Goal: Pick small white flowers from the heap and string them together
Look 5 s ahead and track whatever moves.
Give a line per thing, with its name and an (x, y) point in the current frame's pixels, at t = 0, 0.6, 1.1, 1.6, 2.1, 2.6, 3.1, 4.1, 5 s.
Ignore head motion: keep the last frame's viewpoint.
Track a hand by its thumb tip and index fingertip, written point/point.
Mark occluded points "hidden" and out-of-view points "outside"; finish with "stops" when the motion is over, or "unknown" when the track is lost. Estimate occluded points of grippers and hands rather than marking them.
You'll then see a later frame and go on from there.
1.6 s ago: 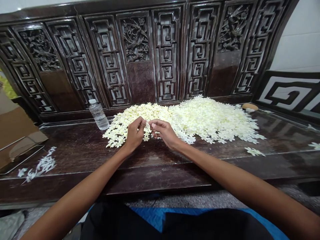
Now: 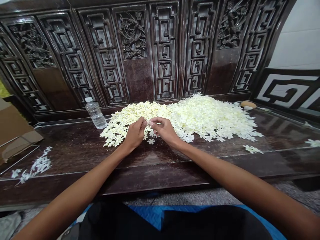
right hand: (148, 123)/(149, 125) (152, 121)/(152, 125) (150, 122)/(151, 126) (150, 122)/(151, 126) (150, 121)/(152, 126) (150, 122)/(150, 124) (150, 123)/(149, 123) (155, 116)/(158, 124) (150, 120)/(153, 126)

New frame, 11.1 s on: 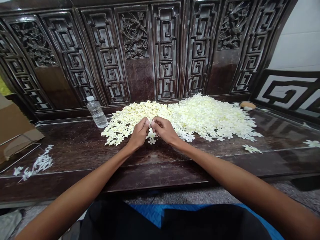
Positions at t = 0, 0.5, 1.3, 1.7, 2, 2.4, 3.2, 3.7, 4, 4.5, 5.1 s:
right hand: (150, 121)/(153, 128) (155, 119)/(156, 123) (153, 119)/(153, 125) (153, 119)/(154, 126) (152, 120)/(152, 125) (155, 117)/(155, 123) (151, 118)/(154, 124) (150, 118)/(156, 126) (150, 119)/(154, 125) (149, 121)/(151, 122) (149, 123)/(151, 123)

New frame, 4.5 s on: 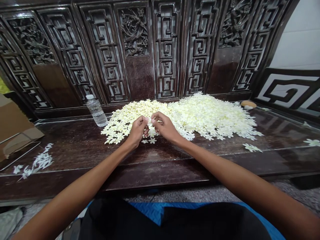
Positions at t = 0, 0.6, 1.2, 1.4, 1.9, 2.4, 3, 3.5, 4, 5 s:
left hand: (151, 117)/(146, 124) (150, 118)/(146, 123) (151, 122)/(149, 128) (145, 120)/(145, 126) (146, 137)/(145, 136) (145, 137)/(144, 134) (146, 132)/(144, 131) (132, 122)/(132, 124) (131, 119)/(133, 122) (126, 125)/(132, 127)
right hand: (149, 120)/(151, 121) (149, 121)/(151, 122) (157, 117)/(158, 115) (154, 120)/(156, 117) (168, 118)/(165, 120) (201, 152)/(195, 144) (211, 155)/(203, 149) (204, 158)/(199, 148) unknown

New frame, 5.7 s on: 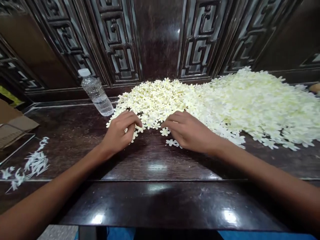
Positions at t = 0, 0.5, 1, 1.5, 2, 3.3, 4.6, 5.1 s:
left hand: (134, 123)/(141, 130) (134, 125)/(141, 132) (133, 122)/(138, 124) (146, 132)/(149, 134) (157, 129)/(161, 132) (158, 136)/(155, 144) (156, 133)/(152, 140) (155, 134)/(153, 143)
right hand: (171, 129)/(161, 129) (169, 130)/(165, 132) (167, 134)/(163, 132) (167, 135)/(166, 135) (163, 137)/(162, 135) (160, 138)/(158, 139) (156, 143)/(156, 137) (160, 139)/(158, 137)

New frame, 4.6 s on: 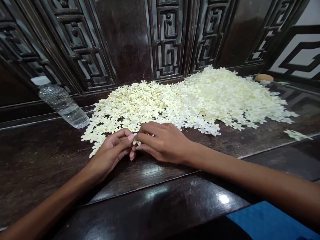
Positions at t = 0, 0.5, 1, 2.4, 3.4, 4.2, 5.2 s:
small white flower: (137, 141) (136, 139) (134, 141) (143, 157) (138, 146) stops
left hand: (136, 135)/(134, 143) (136, 136)/(136, 146) (134, 136)/(133, 150) (145, 152)/(143, 162) (137, 140)/(133, 155) (135, 137)/(131, 150) (135, 139)/(134, 152)
right hand: (138, 146)/(138, 139) (142, 140)/(140, 139) (142, 141)/(140, 142) (144, 149)/(144, 153) (139, 150)/(136, 143) (142, 145)/(138, 143) (141, 147)/(138, 149)

